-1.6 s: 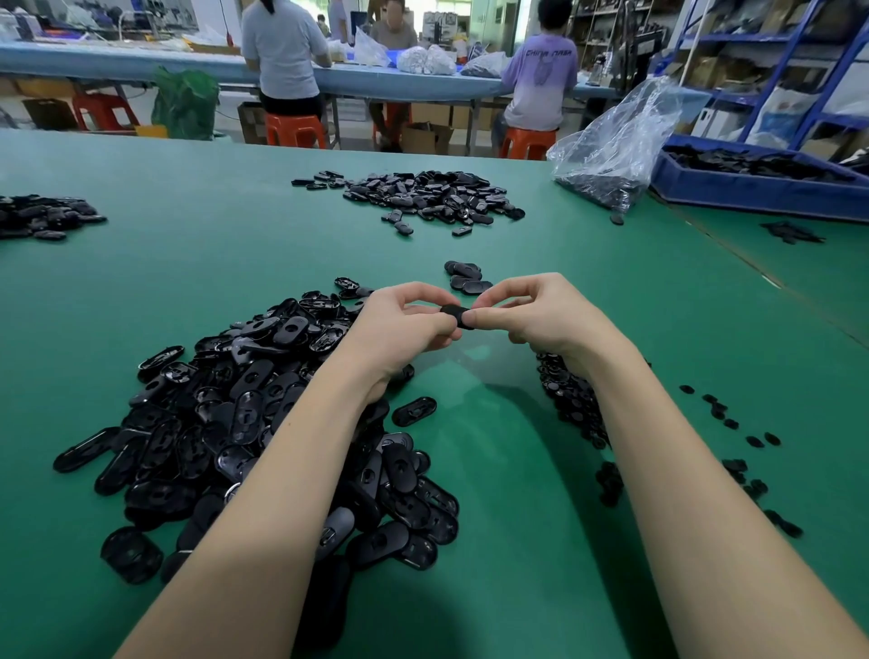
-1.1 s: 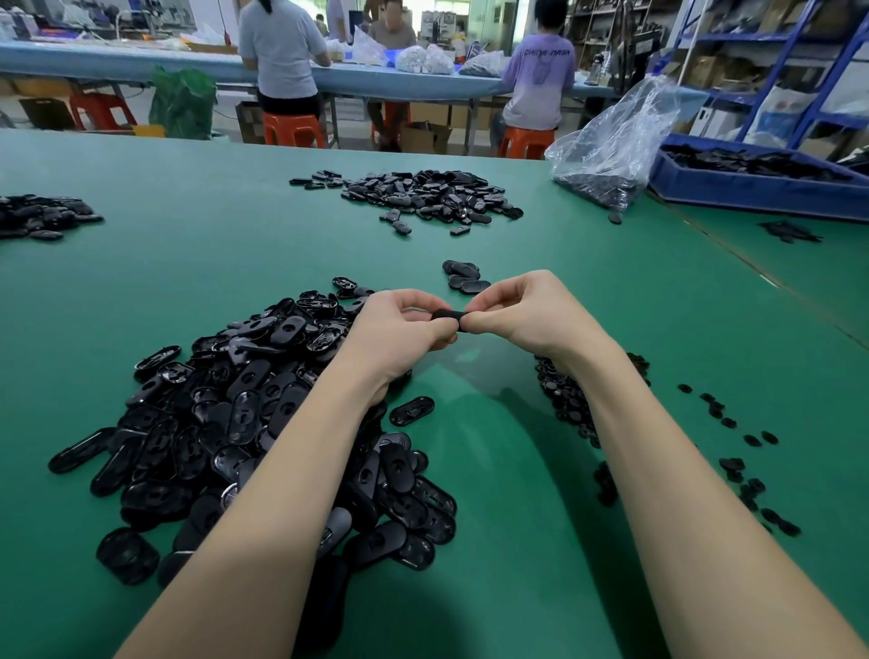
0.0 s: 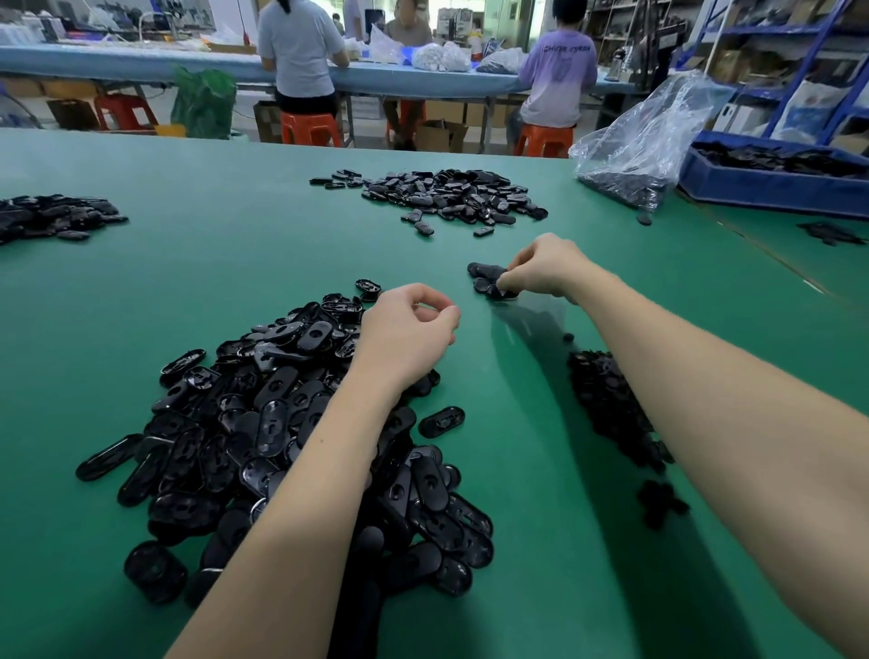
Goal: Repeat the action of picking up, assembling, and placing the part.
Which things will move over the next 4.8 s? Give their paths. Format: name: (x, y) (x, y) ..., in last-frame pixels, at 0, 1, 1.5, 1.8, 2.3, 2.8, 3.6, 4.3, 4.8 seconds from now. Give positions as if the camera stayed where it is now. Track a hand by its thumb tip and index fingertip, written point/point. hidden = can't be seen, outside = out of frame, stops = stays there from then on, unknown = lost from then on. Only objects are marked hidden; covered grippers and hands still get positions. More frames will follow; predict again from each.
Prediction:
black oval plastic part: hidden hidden (446, 341) (475, 338) (481, 334) (482, 330) (485, 322) (476, 317) (475, 325)
small black round cap: hidden hidden hidden hidden (507, 323) (482, 329) (482, 321) hidden hidden
left hand: (451, 311)/(457, 312) (433, 386)/(431, 354) (456, 353)/(459, 328) (491, 352)/(490, 329) (478, 342)/(477, 326) (490, 337)/(491, 324) (488, 334)/(494, 322) (478, 320)/(477, 312) (473, 334)/(473, 323)
right hand: (501, 283)/(507, 288) (517, 327)/(513, 338) (580, 318)/(564, 318) (581, 336)/(568, 330) (507, 328)/(512, 325) (490, 330)/(497, 329) (491, 321)/(502, 327) (484, 320)/(497, 324) (482, 327)/(495, 332)

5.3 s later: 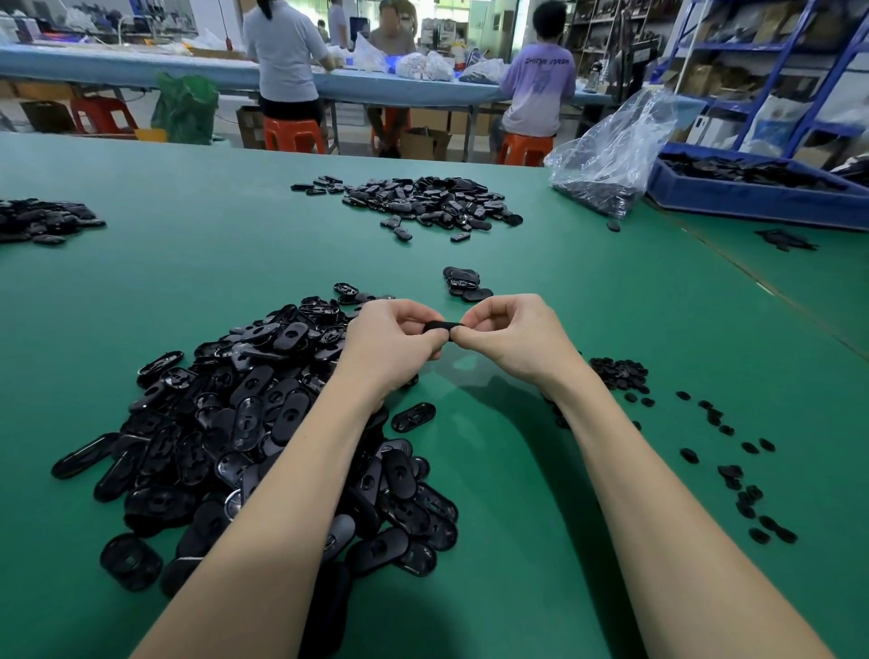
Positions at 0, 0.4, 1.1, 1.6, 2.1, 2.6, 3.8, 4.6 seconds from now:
black oval plastic part: (443, 327) (466, 293) (468, 280) stops
black oval plastic part: (413, 416) (413, 416) (413, 416) (421, 399) (485, 346) (472, 356) (475, 352) (481, 355)
small black round cap: hidden hidden hidden hidden hidden (540, 364) (470, 350) (478, 352)
left hand: (442, 332)/(441, 322) (437, 336)/(433, 324) (416, 356)/(433, 360) (416, 356)/(433, 362) (475, 363)/(481, 323) (470, 358)/(471, 345) (477, 357)/(473, 344) (485, 360)/(487, 344)
right hand: (452, 330)/(462, 331) (474, 299)/(474, 289) (460, 341)/(456, 344) (434, 401)/(432, 397) (496, 342)/(499, 354) (543, 381)/(544, 374) (479, 351)/(482, 350) (481, 352)/(494, 339)

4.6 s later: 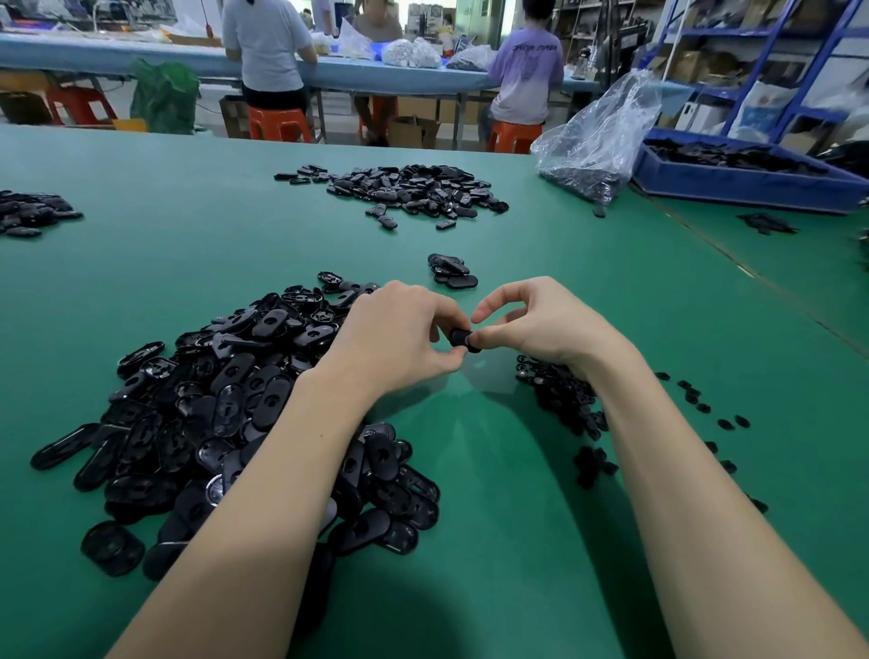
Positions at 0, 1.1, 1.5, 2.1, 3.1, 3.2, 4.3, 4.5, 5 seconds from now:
black oval plastic part: (463, 340) (441, 338) (442, 333) (452, 302) (450, 268) stops
black oval plastic part: hidden hidden hidden hidden (391, 363) (394, 361) (434, 332) (430, 328) (438, 323)
small black round cap: hidden hidden hidden hidden hidden hidden (516, 342) (505, 319) (473, 321)
left hand: (467, 344)/(470, 329) (446, 342)/(446, 343) (447, 333)/(447, 336) (427, 325)/(423, 310) (380, 316)/(412, 326) (381, 318)/(412, 328) (426, 333)/(453, 317) (423, 336)/(442, 313) (438, 336)/(461, 309)
right hand: (464, 337)/(476, 324) (451, 340)/(460, 341) (452, 337)/(463, 339) (458, 312)/(462, 299) (391, 370)/(390, 349) (390, 366)/(388, 349) (524, 330)/(515, 333) (512, 312)/(509, 320) (482, 320)/(466, 315)

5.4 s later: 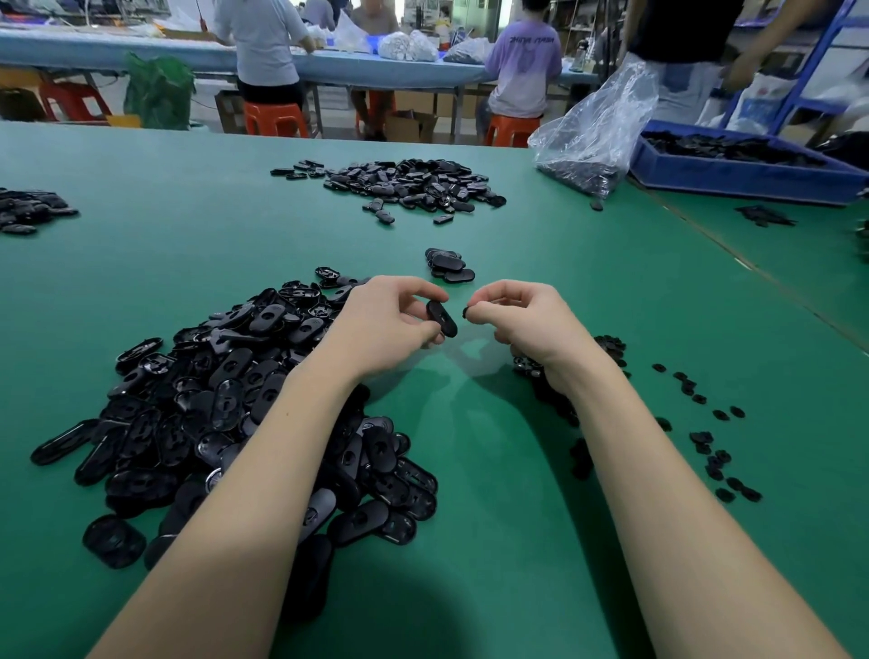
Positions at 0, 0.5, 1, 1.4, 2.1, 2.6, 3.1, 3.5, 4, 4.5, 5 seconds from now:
black oval plastic part: (441, 318) (445, 318) (446, 314) (449, 310) (448, 310) (445, 316) (442, 314) (458, 288) (456, 281) (461, 287) (461, 287)
left hand: (430, 329)/(447, 303) (446, 335)/(446, 312) (447, 331)/(444, 311) (438, 325)/(448, 304) (443, 317)/(444, 305) (443, 327)/(442, 314) (442, 321)/(437, 310) (411, 299)/(417, 294) (405, 299)/(420, 303) (370, 288)/(391, 287) (381, 322)/(394, 323)
right hand: (469, 314)/(470, 312) (456, 319)/(456, 319) (449, 317)/(457, 312) (452, 313)/(462, 316) (456, 309)/(459, 312) (450, 321)/(464, 321) (449, 318)/(458, 310) (464, 295)/(468, 284) (464, 267)/(469, 254) (441, 336)/(438, 341) (439, 335)/(438, 342)

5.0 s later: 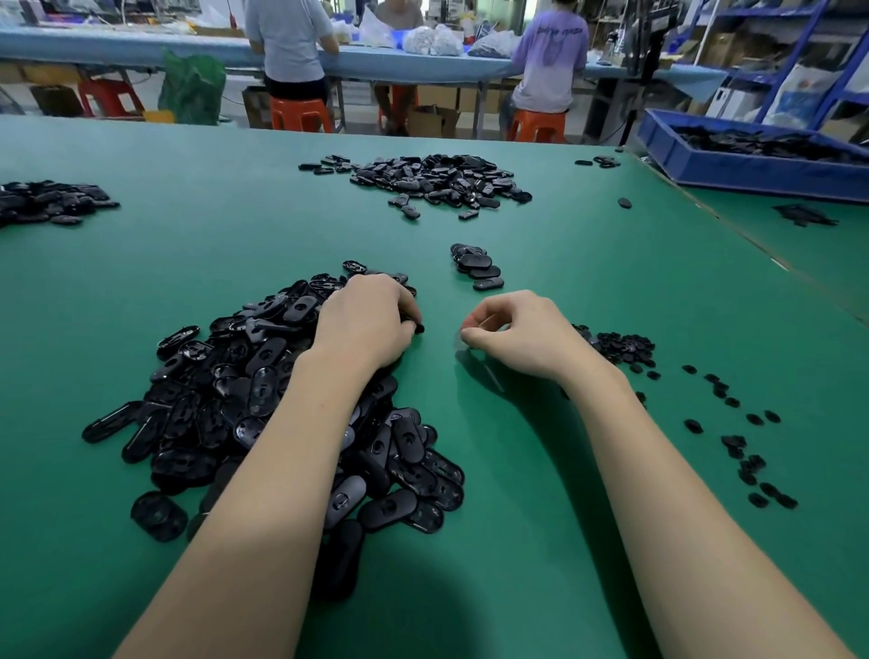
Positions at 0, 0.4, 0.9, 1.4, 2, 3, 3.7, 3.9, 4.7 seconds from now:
black oval plastic part: (414, 326) (470, 304) (497, 318) (481, 314) (482, 302) (479, 302) (470, 305) (469, 307) (488, 287)
small black round cap: hidden hidden hidden hidden (509, 311) (477, 299) hidden hidden hidden
left hand: (409, 316)/(421, 317) (473, 306)/(480, 297) (483, 315)/(493, 293) (466, 319)/(478, 301) (472, 314)/(481, 288) (469, 316)/(483, 291) (468, 317)/(470, 302) (469, 318)/(469, 304) (446, 292)/(447, 283)
right hand: (465, 330)/(465, 336) (479, 293)/(474, 300) (493, 299)/(495, 290) (537, 353)/(538, 346) (507, 311)/(511, 315) (480, 298)/(497, 295) (479, 308)/(489, 310) (476, 310)/(490, 312) (498, 293)/(499, 282)

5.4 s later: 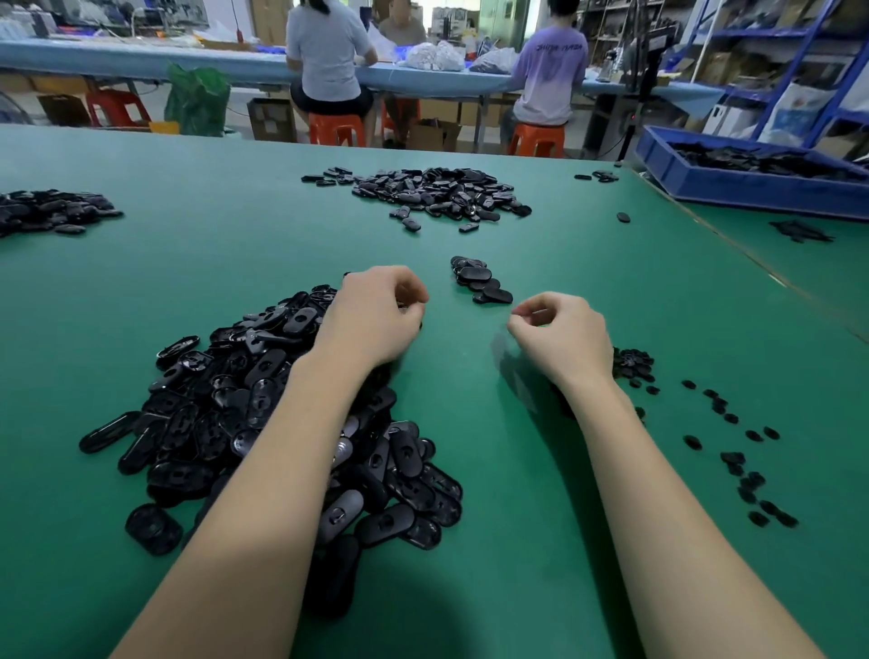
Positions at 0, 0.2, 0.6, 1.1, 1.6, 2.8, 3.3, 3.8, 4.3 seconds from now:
black oval plastic part: hidden hidden hidden (458, 305) (468, 339) (473, 324) (481, 324) (477, 326) (467, 322)
small black round cap: hidden hidden hidden hidden hidden (494, 319) (490, 321) (476, 321) hidden
left hand: (418, 305)/(428, 301) (414, 291)/(426, 284) (395, 293)/(401, 285) (449, 315)/(453, 295) (470, 349)/(475, 322) (460, 333)/(470, 309) (473, 334)/(482, 313) (470, 338)/(484, 313) (462, 330)/(462, 318)
right hand: (517, 315)/(514, 314) (514, 300)/(512, 303) (510, 312)/(505, 313) (490, 294)/(489, 296) (529, 312)/(524, 322) (493, 323)/(496, 317) (495, 320)/(487, 310) (480, 320)/(494, 299) (469, 323)/(482, 324)

